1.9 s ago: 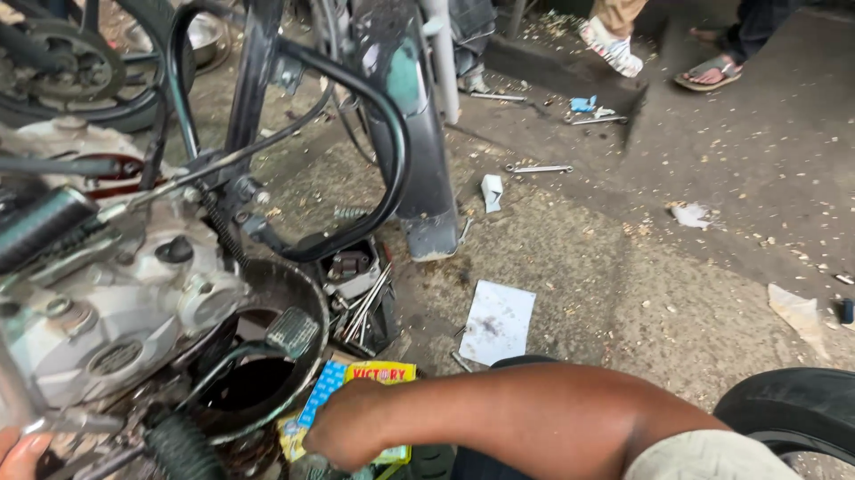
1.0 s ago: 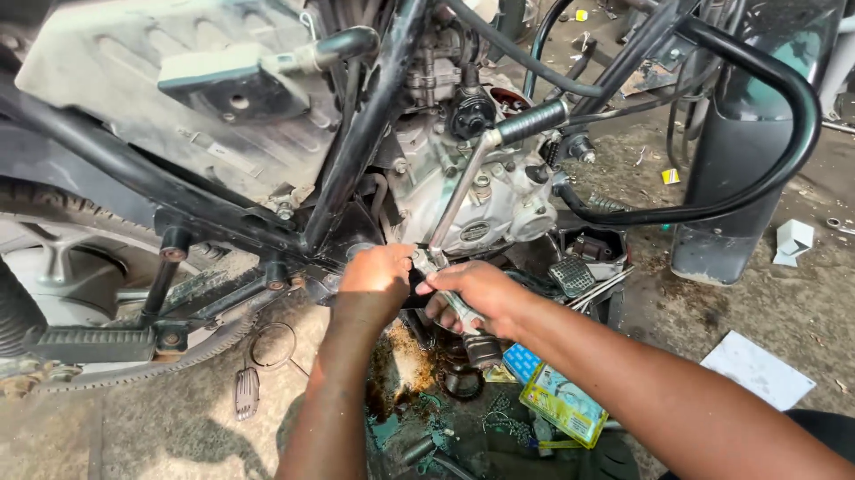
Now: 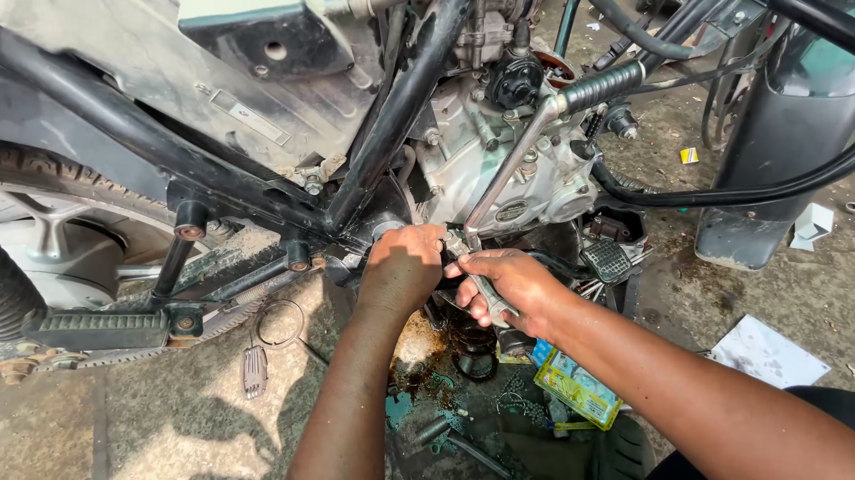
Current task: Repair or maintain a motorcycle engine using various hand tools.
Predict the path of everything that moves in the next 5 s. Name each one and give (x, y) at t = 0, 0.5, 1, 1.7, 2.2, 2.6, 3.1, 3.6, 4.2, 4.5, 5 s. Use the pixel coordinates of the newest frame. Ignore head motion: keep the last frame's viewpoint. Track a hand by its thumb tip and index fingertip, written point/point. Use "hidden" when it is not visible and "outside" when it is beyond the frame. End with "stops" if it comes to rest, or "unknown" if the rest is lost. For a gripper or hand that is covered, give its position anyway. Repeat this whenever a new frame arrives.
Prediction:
short open-ended steel spanner: (485, 287) (485, 308) (485, 329) (528, 362) (546, 379) (555, 414) (571, 415) (513, 458) (485, 434) stops
kick-start lever with ribbed rubber grip: (532, 133) (532, 133) (532, 133) (532, 133) (532, 133) (532, 133) (532, 133) (532, 133) (515, 118) (520, 119) (528, 116)
left hand: (438, 240)/(445, 242) (432, 247)/(436, 228) (450, 249)/(437, 235) (457, 248)/(443, 230) (446, 252)/(444, 237) (443, 248)/(434, 246) (442, 244)/(428, 245) (449, 242)/(430, 247) (447, 235)/(430, 246) (431, 236)/(434, 233) (442, 233)/(434, 241)
right hand: (465, 260)/(452, 276) (427, 266)/(413, 276) (474, 337)/(472, 345) (552, 405)/(542, 398) (574, 401)/(568, 388) (581, 430)/(566, 423) (594, 422)/(577, 418) (614, 466)/(573, 448) (465, 135)/(466, 153) (474, 132)/(477, 159) (484, 142)/(482, 158)

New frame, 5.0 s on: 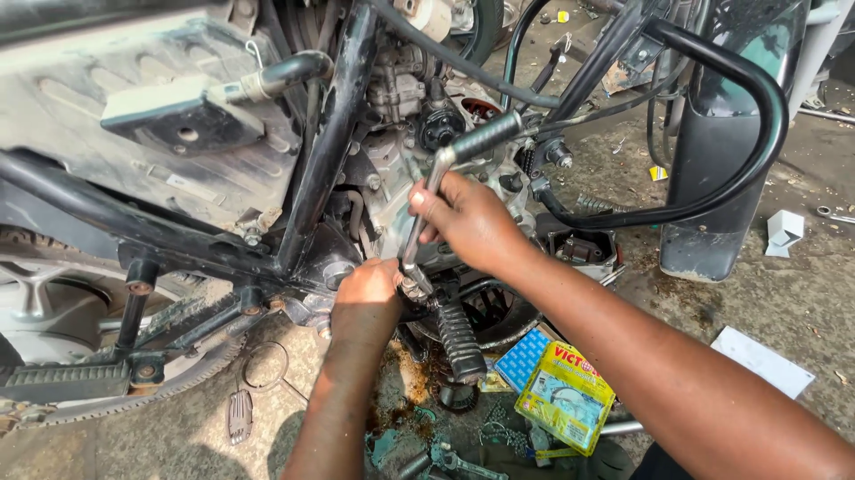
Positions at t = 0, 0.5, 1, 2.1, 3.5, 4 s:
kick-start lever with ribbed rubber grip: (437, 175) (444, 174) (455, 170) (435, 169) (433, 170) (439, 182)
left hand: (397, 273)/(392, 280) (401, 273)/(389, 286) (403, 289)/(399, 290) (404, 270)/(386, 274) (387, 272)/(390, 273) (387, 282)/(388, 281)
right hand: (415, 194)/(418, 206) (418, 195)/(419, 201) (422, 195)/(426, 206) (412, 194)/(439, 204) (410, 190)/(425, 202) (429, 200)/(435, 207)

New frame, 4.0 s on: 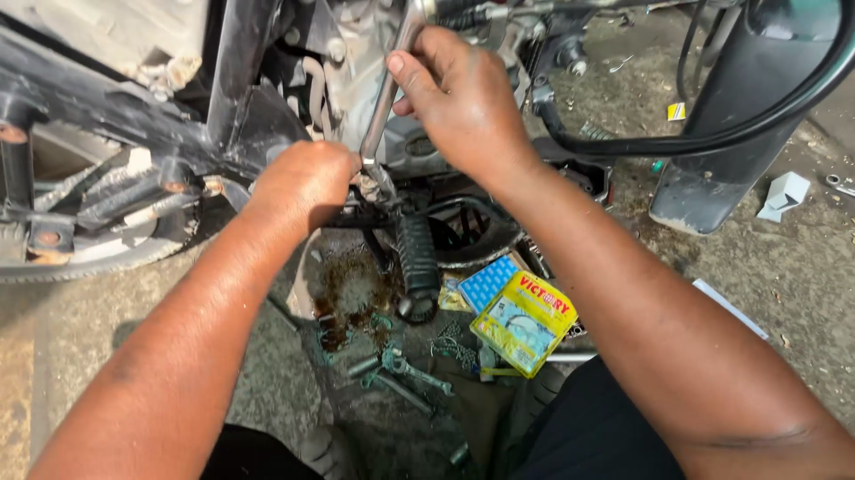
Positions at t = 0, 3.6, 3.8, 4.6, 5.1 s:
shiny combination spanner with ring end: hidden hidden (245, 189) (332, 182) (307, 187)
kick-start lever with ribbed rubber grip: (406, 37) outside stops
left hand: (342, 182)/(345, 182) (163, 391)/(175, 401) (219, 230)/(227, 288) (298, 104)/(316, 100) (294, 103)/(301, 107)
right hand: (394, 68)/(403, 84) (310, 318)/(317, 302) (259, 214)/(244, 222) (325, 146)/(309, 166) (273, 147)/(262, 152)

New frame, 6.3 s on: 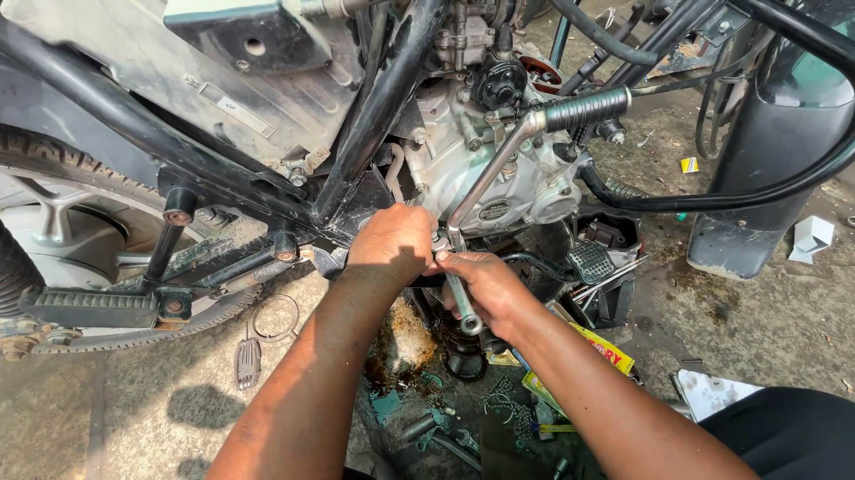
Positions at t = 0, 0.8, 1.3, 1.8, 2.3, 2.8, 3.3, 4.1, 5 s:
shiny combination spanner with ring end: (457, 289) (440, 297) (410, 295) (412, 351) (501, 396) (500, 402) (508, 377) hidden hidden
left hand: (431, 265)/(426, 238) (422, 246)/(434, 235) (417, 244)/(436, 232) (439, 240)/(426, 239) (447, 244)/(430, 248) (452, 234)/(435, 246) (433, 241)/(428, 244) (416, 242)/(419, 242) (415, 247)/(419, 244)
right hand: (439, 258)/(427, 279) (428, 270)/(419, 283) (415, 271)/(403, 281) (412, 329)/(402, 330) (490, 392)/(495, 404) (489, 393)/(504, 406) (496, 367)/(492, 382) (391, 280)/(382, 277) (401, 256)/(392, 260)

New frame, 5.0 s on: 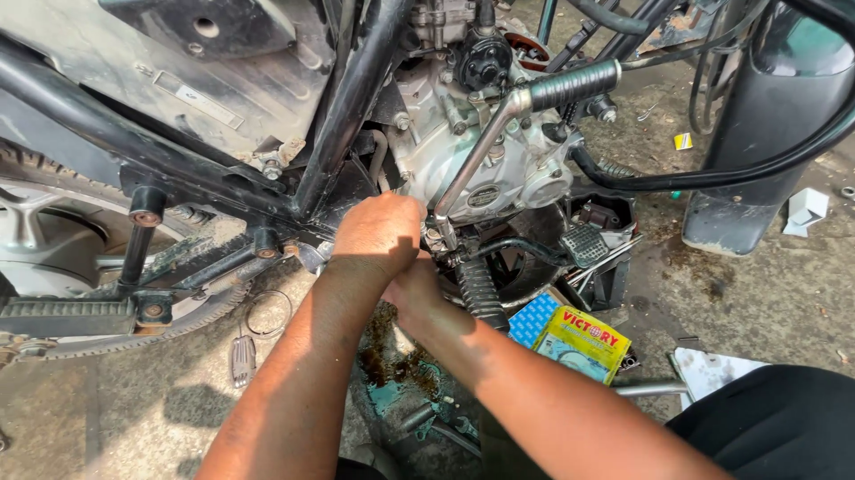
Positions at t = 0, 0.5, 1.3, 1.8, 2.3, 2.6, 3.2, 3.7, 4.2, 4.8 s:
shiny combination spanner with ring end: hidden (439, 282) (455, 266) (452, 268) (450, 271) (488, 261) (418, 283) (411, 280) (404, 310) (472, 247)
left hand: (398, 232)/(403, 229) (404, 228)/(414, 223) (401, 225)/(416, 219) (425, 232)/(419, 219) (436, 231)/(438, 216) (451, 228)/(436, 221) (421, 231)/(420, 226) (418, 223)/(425, 224) (420, 223)/(407, 224) (415, 227)/(420, 224)
right hand: (385, 243)/(377, 247) (419, 256)/(415, 271) (438, 241)/(432, 260) (423, 249)/(407, 263) (446, 244)/(438, 261) (459, 231)/(461, 251) (419, 250)/(410, 263) (410, 249)/(399, 260) (404, 292)/(395, 304) (474, 258)/(467, 253)

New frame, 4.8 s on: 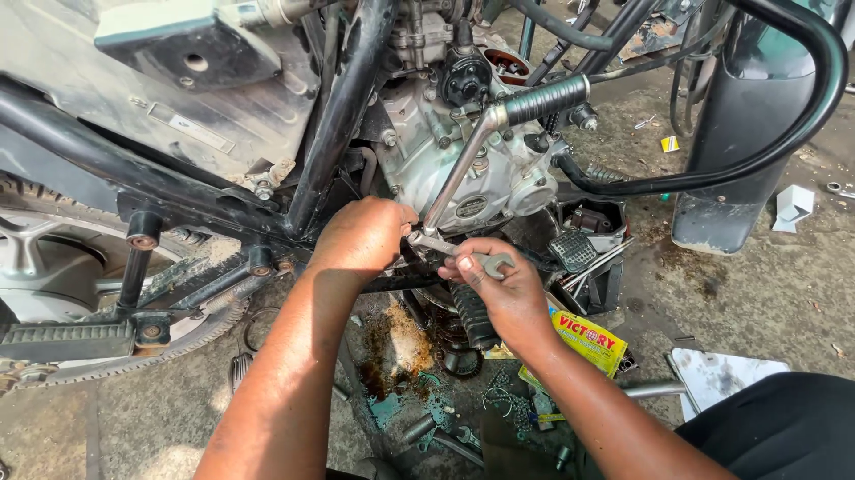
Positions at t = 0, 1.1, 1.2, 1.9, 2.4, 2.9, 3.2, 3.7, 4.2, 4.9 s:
shiny combination spanner with ring end: (458, 252) (403, 275) (423, 272) (425, 269) (450, 256) (447, 260) (445, 263) (404, 272) (400, 280) (395, 291)
left hand: (404, 235)/(409, 233) (403, 224)/(405, 219) (397, 228)/(400, 225) (397, 225)/(401, 223) (396, 216)/(396, 215) (395, 219)/(398, 219) (395, 224)/(397, 222) (398, 218)/(397, 213) (394, 218)/(397, 219) (393, 213)/(395, 212)
right hand: (461, 262)/(454, 258) (387, 304)/(375, 310) (421, 298)/(408, 309) (422, 281)/(409, 291) (457, 261)/(445, 273) (364, 275)/(361, 274) (452, 266)/(441, 277) (390, 287)/(381, 288) (369, 289)/(367, 295) (385, 286)/(385, 298)

